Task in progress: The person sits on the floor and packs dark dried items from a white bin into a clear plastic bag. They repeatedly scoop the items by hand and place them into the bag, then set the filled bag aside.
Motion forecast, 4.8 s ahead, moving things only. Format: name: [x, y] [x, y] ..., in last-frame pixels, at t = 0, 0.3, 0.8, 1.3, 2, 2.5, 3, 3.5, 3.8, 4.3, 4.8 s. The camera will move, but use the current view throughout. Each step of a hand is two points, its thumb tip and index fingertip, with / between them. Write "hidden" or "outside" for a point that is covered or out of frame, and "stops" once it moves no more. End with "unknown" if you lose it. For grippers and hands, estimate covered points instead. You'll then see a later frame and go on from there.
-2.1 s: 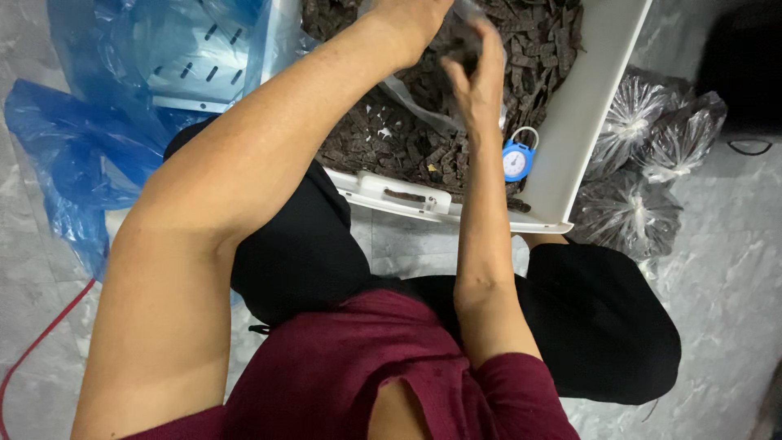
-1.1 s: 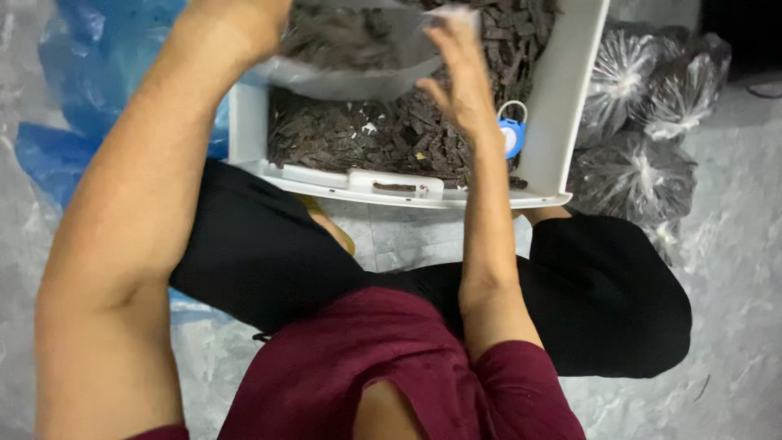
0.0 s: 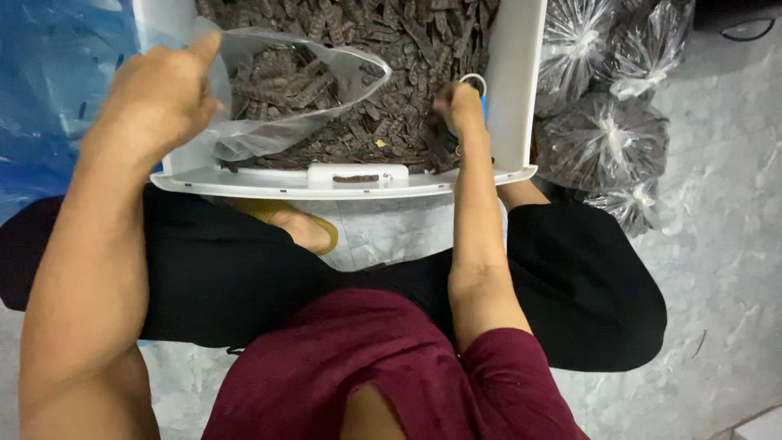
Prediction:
clear plastic bag: [287, 95] [292, 98] [287, 98] [275, 88] [293, 73] [289, 70] [296, 63] stops
handful of dark dried pods: hidden hidden hidden [433, 97] [432, 67] hidden hidden hidden hidden hidden hidden
left hand: [216, 104]/[209, 55] [225, 94]/[239, 55] [206, 93]/[231, 70] [227, 26]/outside [262, 17]/outside outside outside outside outside outside outside
right hand: [428, 100]/[438, 91] [423, 136]/[437, 117] [404, 118]/[419, 90] [418, 86]/[426, 76] [442, 56]/[451, 40] [315, 94]/[313, 20] [431, 55]/[434, 48] [390, 116]/[398, 89] [405, 76]/[413, 55] [401, 80]/[401, 67] [364, 88]/[366, 47]

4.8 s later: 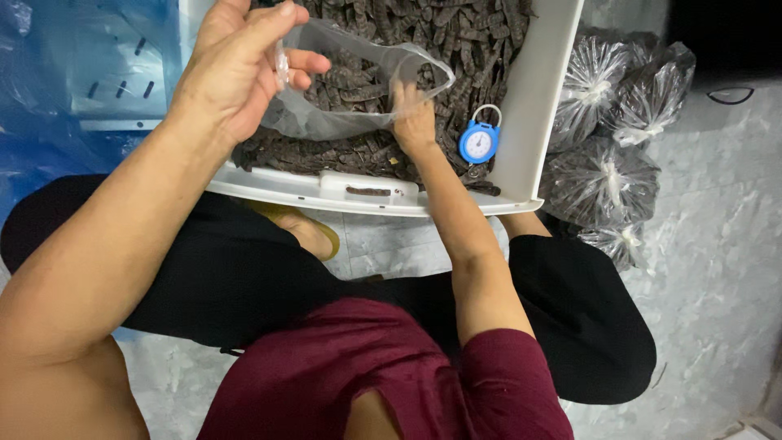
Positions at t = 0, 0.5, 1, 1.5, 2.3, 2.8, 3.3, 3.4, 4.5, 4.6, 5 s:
handful of dark dried pods: hidden hidden hidden hidden hidden [445, 107] [491, 60] [416, 63] hidden hidden hidden
left hand: [288, 9]/outside [294, 10]/outside [290, 15]/outside [296, 17]/outside [308, 24]/outside [302, 20]/outside [309, 19]/outside [309, 19]/outside [308, 28]/[307, 1] [311, 29]/[312, 10] [312, 30]/[313, 6]
right hand: [386, 108]/[395, 71] [448, 94]/[458, 83] [416, 98]/[433, 71] [431, 63]/[454, 56] [435, 118]/[455, 77] [433, 102]/[451, 86] [462, 70]/[480, 45] [405, 75]/[417, 37] [398, 116]/[409, 94] [416, 103]/[426, 89] [406, 144]/[417, 118]

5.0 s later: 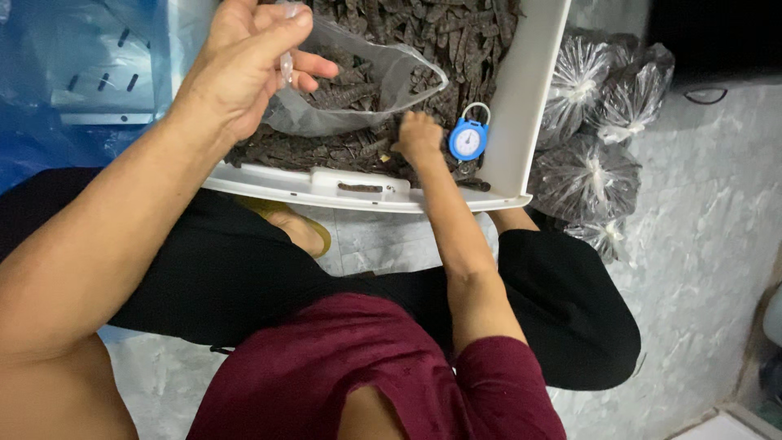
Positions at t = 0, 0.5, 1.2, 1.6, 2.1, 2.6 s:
handful of dark dried pods: hidden hidden hidden hidden [452, 99] [530, 95]
right hand: [396, 138]/[406, 112] [391, 126]/[408, 103] [407, 103]/[412, 85] [394, 107]/[392, 92] [437, 89]/[453, 74] [523, 85]/[529, 81]

